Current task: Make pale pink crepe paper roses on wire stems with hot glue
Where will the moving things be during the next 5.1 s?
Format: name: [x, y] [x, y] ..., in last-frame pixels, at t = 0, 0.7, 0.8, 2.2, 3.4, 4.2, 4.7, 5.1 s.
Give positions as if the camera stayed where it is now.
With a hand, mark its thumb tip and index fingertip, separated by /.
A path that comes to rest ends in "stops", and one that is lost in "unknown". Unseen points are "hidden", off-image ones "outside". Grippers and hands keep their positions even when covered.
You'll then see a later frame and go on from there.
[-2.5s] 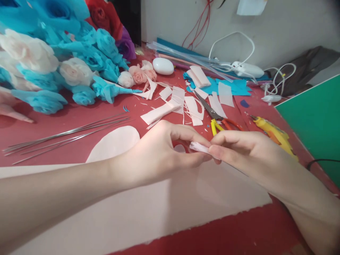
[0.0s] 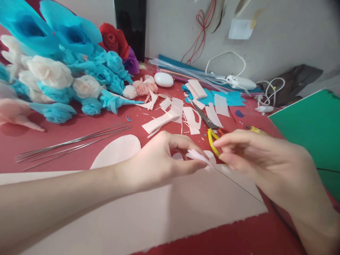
right hand: [219, 153]/[219, 150] [246, 121]/[238, 133] [245, 117]/[238, 130] [239, 111]/[227, 112] [238, 114]/[228, 114] [242, 112]/[240, 121] [240, 112]/[238, 120] [235, 116]/[230, 115]

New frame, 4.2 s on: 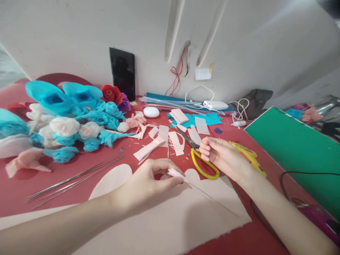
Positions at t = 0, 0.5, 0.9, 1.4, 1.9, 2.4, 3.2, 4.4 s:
pale pink paper rosebud on wire stem: [176, 174] [176, 173] [176, 173] [176, 174] [177, 174] [173, 175] [172, 175] [212, 162]
left hand: [183, 180]/[184, 184] [183, 180]/[183, 184] [183, 180]/[184, 184] [183, 179]/[183, 184] [183, 181]/[184, 184] [182, 182]/[183, 186] [181, 181]/[183, 184] [174, 161]/[178, 158]
right hand: [205, 138]/[205, 145] [204, 138]/[204, 144] [203, 140]/[200, 140] [203, 139]/[199, 139] [200, 146]/[200, 144] [181, 126]/[179, 124] [180, 141]/[174, 139] [198, 174]/[191, 172]

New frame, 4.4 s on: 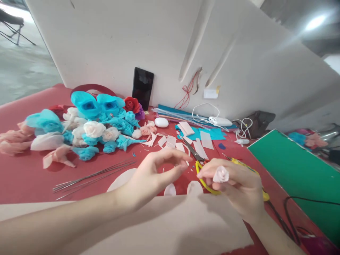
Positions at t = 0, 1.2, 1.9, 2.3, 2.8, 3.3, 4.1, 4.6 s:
pale pink paper rosebud on wire stem: [221, 174] [195, 167] [200, 178] [203, 194] [206, 195] [212, 145] [187, 181] [187, 182]
left hand: [188, 170]/[191, 168] [197, 171]/[198, 184] [200, 187]/[208, 187] [199, 189]/[213, 186] [200, 193]/[214, 172] [177, 179]/[183, 184] [168, 192]/[182, 193] [167, 191]/[181, 193]
right hand: [208, 183]/[204, 180] [209, 154]/[210, 155] [191, 180]/[185, 181] [195, 183]/[187, 182] [195, 181]/[188, 181] [204, 163]/[200, 168] [194, 193]/[202, 201] [194, 193]/[203, 201]

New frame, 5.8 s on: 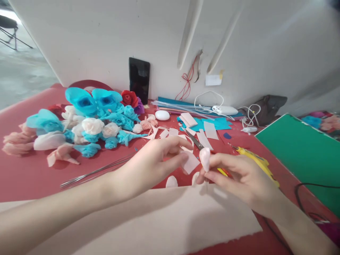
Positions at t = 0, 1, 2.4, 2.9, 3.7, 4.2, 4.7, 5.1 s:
pale pink paper rosebud on wire stem: [205, 158] [200, 165] [217, 193] [221, 183] [214, 169] [215, 162] [215, 167] [212, 168]
pale pink crepe paper petal: [190, 162] [193, 164] [218, 180] [214, 173] [212, 171] [211, 167] [213, 173] [211, 174]
left hand: [185, 156]/[192, 154] [196, 174]/[205, 165] [203, 176]/[221, 179] [207, 180]/[227, 188] [210, 176]/[218, 185] [203, 163]/[216, 173] [212, 182]/[224, 181] [215, 187]/[218, 190]
right hand: [204, 172]/[202, 179] [203, 179]/[200, 185] [208, 186]/[199, 181] [210, 183]/[203, 179] [205, 184]/[207, 178] [206, 182]/[206, 188] [216, 192]/[210, 197] [209, 191]/[207, 197]

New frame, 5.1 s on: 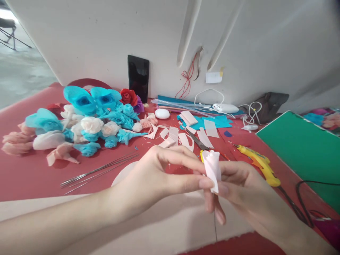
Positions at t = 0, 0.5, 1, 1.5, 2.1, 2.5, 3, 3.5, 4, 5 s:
pale pink paper rosebud on wire stem: [212, 166] [208, 163] [199, 144] [190, 137] [193, 143] [201, 158] [207, 170] [200, 190] [205, 199] [220, 223]
pale pink crepe paper petal: [211, 172] [207, 168] [199, 149] [190, 140] [193, 147] [201, 162] [207, 174] [201, 192] [207, 201] [221, 227]
left hand: [215, 185]/[219, 188] [210, 178]/[206, 187] [200, 160]/[206, 168] [192, 148]/[192, 154] [194, 156]/[192, 162] [205, 173]/[202, 178] [210, 181]/[214, 187] [211, 203]/[218, 197] [197, 204]/[206, 229] [205, 222]/[218, 235]
right hand: [210, 189]/[208, 195] [210, 196]/[202, 195] [207, 161]/[202, 175] [207, 149]/[212, 157] [205, 148]/[203, 146] [196, 190]/[194, 194] [205, 186]/[204, 205] [211, 198]/[227, 224] [219, 206]/[214, 222] [229, 226]/[226, 237]

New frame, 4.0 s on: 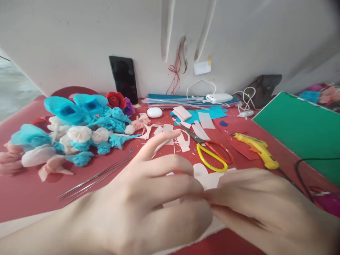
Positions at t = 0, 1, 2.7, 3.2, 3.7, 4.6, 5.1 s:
pale pink paper rosebud on wire stem: [195, 195] [210, 218] [212, 220] [206, 222] [201, 224] [219, 235] [216, 234]
pale pink crepe paper petal: [197, 197] [210, 223] [212, 223] [206, 224] [202, 225] [220, 238] [218, 238]
left hand: [187, 202]/[198, 226] [193, 220]/[207, 231] [191, 223]/[207, 231] unknown
right hand: [209, 200]/[207, 217] [219, 221]/[218, 231] unknown

